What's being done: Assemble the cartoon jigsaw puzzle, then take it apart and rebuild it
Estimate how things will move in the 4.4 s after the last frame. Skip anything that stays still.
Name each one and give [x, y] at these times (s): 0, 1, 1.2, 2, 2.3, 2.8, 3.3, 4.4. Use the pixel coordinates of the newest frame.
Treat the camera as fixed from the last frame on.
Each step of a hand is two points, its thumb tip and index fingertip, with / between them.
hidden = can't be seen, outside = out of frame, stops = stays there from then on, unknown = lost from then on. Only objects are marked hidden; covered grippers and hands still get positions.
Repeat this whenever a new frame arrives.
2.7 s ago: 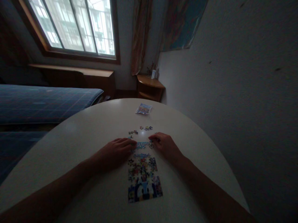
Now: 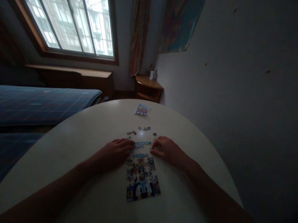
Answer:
light blue corner puzzle piece: [155, 139] [155, 139] [156, 139] [156, 140] [155, 141] [152, 142] [148, 143] [149, 143]
right hand: [152, 152]/[153, 149] [158, 142]/[155, 138] [156, 142]/[154, 139] [155, 144]/[155, 141] [156, 145]/[155, 142] [154, 146]/[151, 144] [147, 144]/[143, 142] [152, 139]/[149, 138]

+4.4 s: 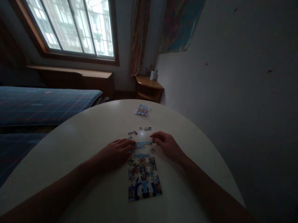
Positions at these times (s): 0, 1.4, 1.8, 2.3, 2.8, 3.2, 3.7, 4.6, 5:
left hand: [130, 152]/[137, 149] [129, 153]/[136, 149] [129, 152]/[136, 149] [130, 152]/[137, 148] [138, 151]/[134, 155] [136, 152]/[140, 145] [135, 158]/[143, 146] stops
right hand: [153, 139]/[150, 138] [146, 143]/[143, 135] [148, 142]/[147, 131] [144, 147]/[146, 131] [139, 148]/[141, 133] [147, 140]/[146, 138] [148, 143]/[145, 142] [146, 144]/[144, 142] [150, 143]/[146, 142]

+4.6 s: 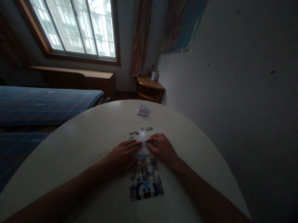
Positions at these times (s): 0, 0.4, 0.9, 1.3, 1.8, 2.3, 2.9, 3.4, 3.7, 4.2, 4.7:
multicolored edge puzzle piece: hidden hidden hidden hidden hidden hidden hidden [126, 144] [126, 144] [127, 144] [133, 151]
left hand: [136, 158]/[144, 147] [136, 158]/[143, 148] [135, 158]/[143, 148] [135, 158]/[143, 149] [133, 152]/[138, 146] [129, 143]/[132, 137] [126, 141]/[130, 132] [126, 137]/[129, 134] [125, 135]/[125, 136] [127, 141]/[127, 144] [131, 154]/[133, 154]
right hand: [148, 144]/[146, 143] [151, 144]/[148, 143] [154, 154]/[153, 147] [153, 154]/[152, 149] [158, 140]/[155, 137] [153, 136]/[150, 130] [152, 138]/[149, 131] [155, 137]/[151, 132] [155, 138]/[151, 133] [150, 146]/[144, 140] [143, 159]/[137, 152]

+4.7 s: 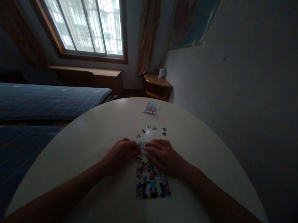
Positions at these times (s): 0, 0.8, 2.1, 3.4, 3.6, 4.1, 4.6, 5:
multicolored edge puzzle piece: [139, 149] [140, 152] hidden [145, 152] [145, 151] [143, 150] [141, 148] [141, 148]
right hand: [150, 158]/[143, 150] [148, 162]/[143, 155] [144, 170]/[140, 155] [148, 154]/[147, 152] [149, 153]/[147, 152] [145, 151]/[145, 148] [142, 153]/[140, 150] [141, 152]/[139, 150]

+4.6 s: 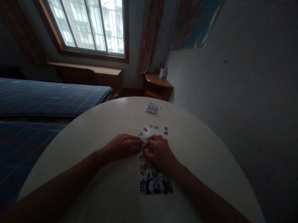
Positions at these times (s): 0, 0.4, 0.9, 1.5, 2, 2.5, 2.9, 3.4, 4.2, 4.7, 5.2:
light blue strip of joined puzzle pieces: [146, 140] [146, 140] [148, 141] [146, 141] [146, 141] [146, 140] [149, 141] [150, 142] [150, 143] [150, 145] [151, 146]
left hand: [138, 149]/[142, 148] [140, 148]/[143, 148] [140, 150]/[141, 151] [141, 150]/[141, 151] [141, 149]/[141, 151] [140, 150]/[141, 151] [140, 151]/[145, 147] [139, 151]/[145, 149] [139, 152]/[145, 151] [140, 154]/[146, 153] [141, 156]/[148, 154]
right hand: [144, 151]/[143, 148] [144, 150]/[142, 148] [150, 148]/[150, 147] [146, 143]/[148, 145] [146, 147]/[146, 147] [145, 149]/[144, 149] [154, 148]/[153, 148] [155, 154]/[154, 152] [155, 150]/[155, 150] stops

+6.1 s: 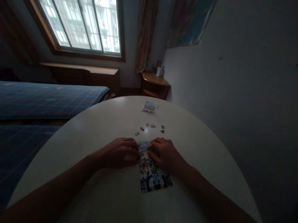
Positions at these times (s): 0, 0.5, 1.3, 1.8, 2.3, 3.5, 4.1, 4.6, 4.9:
left hand: [137, 161]/[139, 160] [135, 158]/[138, 154] [133, 155]/[140, 153] [132, 155]/[141, 153] [133, 155]/[140, 154] [132, 155]/[140, 153] [140, 157]/[146, 153] stops
right hand: [149, 153]/[148, 150] [147, 154]/[146, 152] [138, 161]/[141, 157] [139, 158]/[143, 157] [140, 159]/[143, 159] [143, 160]/[142, 159] [153, 150]/[152, 148] [150, 152]/[148, 149] [151, 152]/[148, 149]

